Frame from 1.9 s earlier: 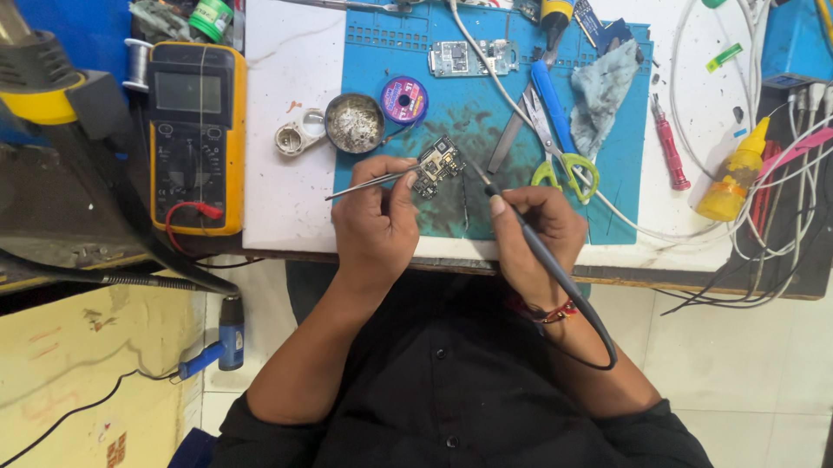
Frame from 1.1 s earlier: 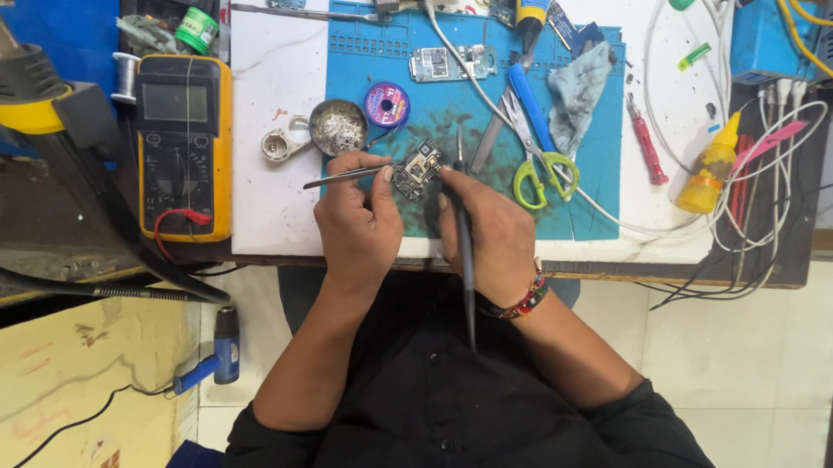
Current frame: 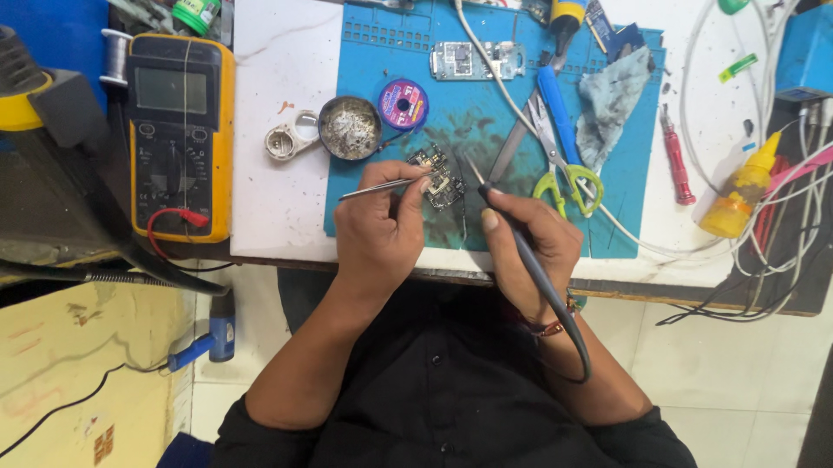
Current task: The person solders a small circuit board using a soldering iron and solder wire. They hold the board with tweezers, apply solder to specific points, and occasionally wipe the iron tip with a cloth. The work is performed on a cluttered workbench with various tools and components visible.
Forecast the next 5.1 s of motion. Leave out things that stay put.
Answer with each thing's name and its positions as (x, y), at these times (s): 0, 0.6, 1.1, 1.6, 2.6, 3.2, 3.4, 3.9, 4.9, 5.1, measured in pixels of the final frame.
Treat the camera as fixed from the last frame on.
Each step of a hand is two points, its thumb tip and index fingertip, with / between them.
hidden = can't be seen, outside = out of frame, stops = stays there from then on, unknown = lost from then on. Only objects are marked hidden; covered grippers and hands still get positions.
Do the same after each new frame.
grey soldering iron: (523, 247) (511, 251) (509, 251) (507, 251) (507, 251) (511, 255) (510, 254) (512, 256) (482, 275) (473, 246)
metal tweezers: (384, 187) (386, 190) (383, 190) (382, 190) (381, 192) (381, 192) (381, 191) (380, 190) (341, 209) (324, 216)
small black circuit board: (437, 178) (439, 177) (436, 178) (436, 178) (435, 180) (435, 181) (437, 182) (436, 181) (421, 191) (421, 191)
left hand: (424, 178)/(418, 172) (425, 181)/(419, 173) (421, 182)/(415, 174) (420, 182)/(414, 174) (420, 183)/(413, 175) (421, 184)/(414, 177) (421, 184)/(414, 177) (419, 183)/(413, 175) (386, 201)/(372, 188) (372, 205)/(352, 190)
right hand: (492, 215)/(496, 193) (475, 219)/(485, 211) (475, 221)/(482, 211) (474, 221)/(481, 211) (472, 223)/(479, 212) (473, 225)/(481, 215) (475, 225)/(481, 216) (476, 223)/(483, 214) (447, 258)/(448, 231) (435, 237)/(456, 179)

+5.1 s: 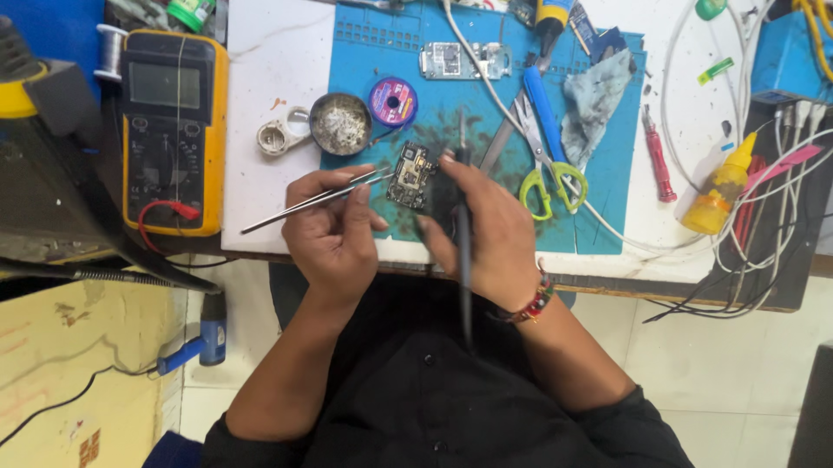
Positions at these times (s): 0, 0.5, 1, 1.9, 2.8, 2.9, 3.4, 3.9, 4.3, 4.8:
grey soldering iron: (463, 231) (475, 223) (497, 249) stops
metal tweezers: (316, 200) (339, 193) (375, 195) stops
small black circuit board: (411, 175) (422, 170) (421, 160) stops
left hand: (364, 190)/(344, 175) (388, 190)/(376, 174) (409, 182)/(401, 172) stops
right hand: (426, 222)/(447, 164) (438, 194)/(470, 144) (465, 221)/(476, 215) (457, 218)/(471, 212) stops

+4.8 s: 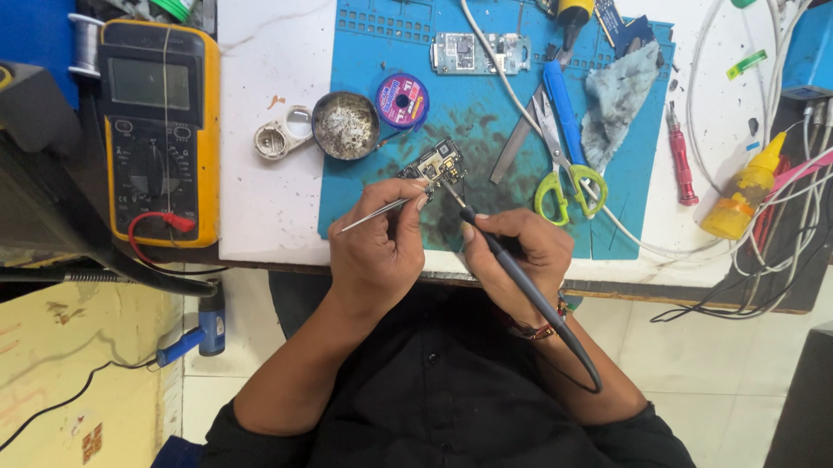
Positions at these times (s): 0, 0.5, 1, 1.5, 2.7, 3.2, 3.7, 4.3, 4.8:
grey soldering iron: (506, 261) (511, 262) (511, 262) (509, 262) (506, 259) (516, 265) (562, 303) (493, 240) (475, 255)
metal tweezers: (383, 211) (383, 210) (384, 209) (383, 209) (381, 207) (381, 206) (381, 207) (350, 205) (354, 200)
small black circuit board: (435, 168) (434, 169) (435, 168) (434, 167) (432, 168) (433, 168) (430, 174) (432, 183) (435, 185)
left hand: (421, 195)/(412, 188) (420, 193)/(413, 186) (420, 196)/(413, 186) (420, 193)/(412, 186) (420, 193)/(413, 186) (418, 193)/(410, 183) (417, 197)/(409, 188) (399, 199)/(390, 189) (395, 196)/(383, 186)
right hand: (470, 226)/(482, 219) (475, 226)/(486, 222) (474, 223)/(487, 220) (474, 226)/(485, 222) (472, 224)/(483, 218) (478, 226)/(490, 227) (512, 243)/(516, 243) (452, 217)/(459, 164) (448, 228)/(465, 191)

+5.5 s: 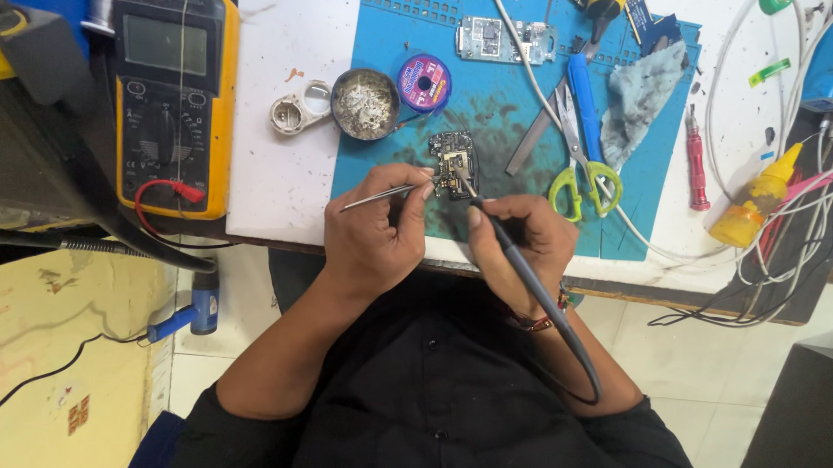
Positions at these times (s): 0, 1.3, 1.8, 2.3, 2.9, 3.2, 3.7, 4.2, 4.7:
grey soldering iron: (518, 260) (505, 260) stops

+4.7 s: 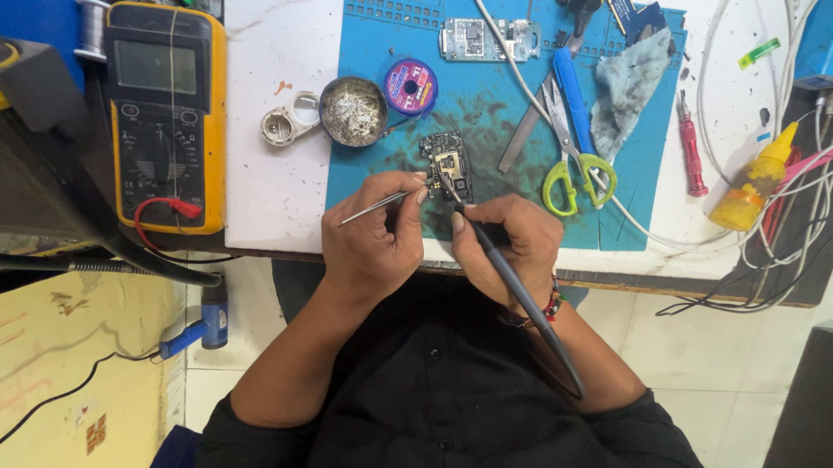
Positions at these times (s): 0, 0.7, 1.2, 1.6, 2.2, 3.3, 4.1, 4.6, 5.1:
metal tweezers: (383, 203) (383, 203) (382, 202) (382, 203) (379, 200) (167, 284) (305, 290) (423, 273) (606, 249)
left hand: (420, 189)/(411, 182) (420, 188)/(411, 181) (421, 187)/(411, 180) (420, 187)/(411, 180) (418, 188)/(409, 181) (213, 275)/(193, 254) (355, 282)/(343, 271) (441, 278)/(433, 267) (482, 220)/(482, 199)

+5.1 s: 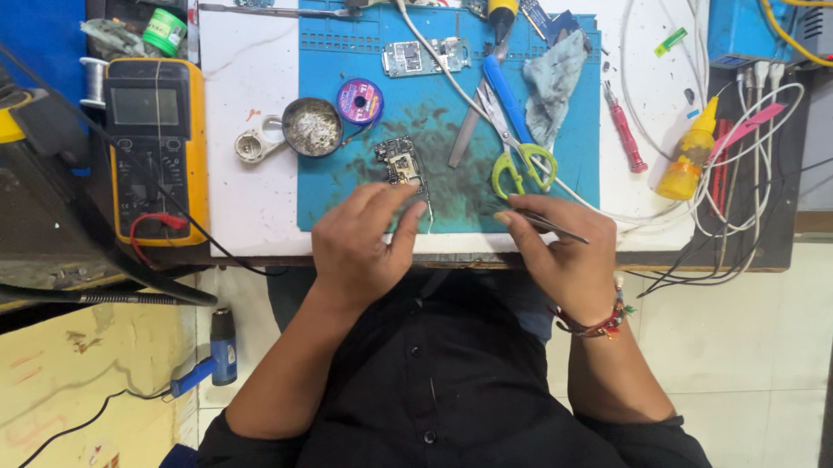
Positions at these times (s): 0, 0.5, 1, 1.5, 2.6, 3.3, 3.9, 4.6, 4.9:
metal tweezers: (540, 222) (624, 174) (615, 201) (509, 290) (431, 288) (450, 222) (435, 213) stops
stained light blue cloth: (551, 82) (551, 82) (519, 153) (407, 284) (394, 287) (422, 256) (402, 236) stops
left hand: (419, 207)/(411, 186) (415, 199)/(406, 178) (447, 221)/(434, 190) (436, 250)/(445, 241) (394, 247)/(413, 232) (403, 241)/(400, 219) (386, 203)/(350, 123) stops
right hand: (524, 214)/(530, 202) (592, 164)/(605, 150) (590, 192)/(600, 177) (486, 288)/(487, 275) (426, 300)/(418, 293) (427, 211)/(428, 196) (413, 207)/(412, 188) stops

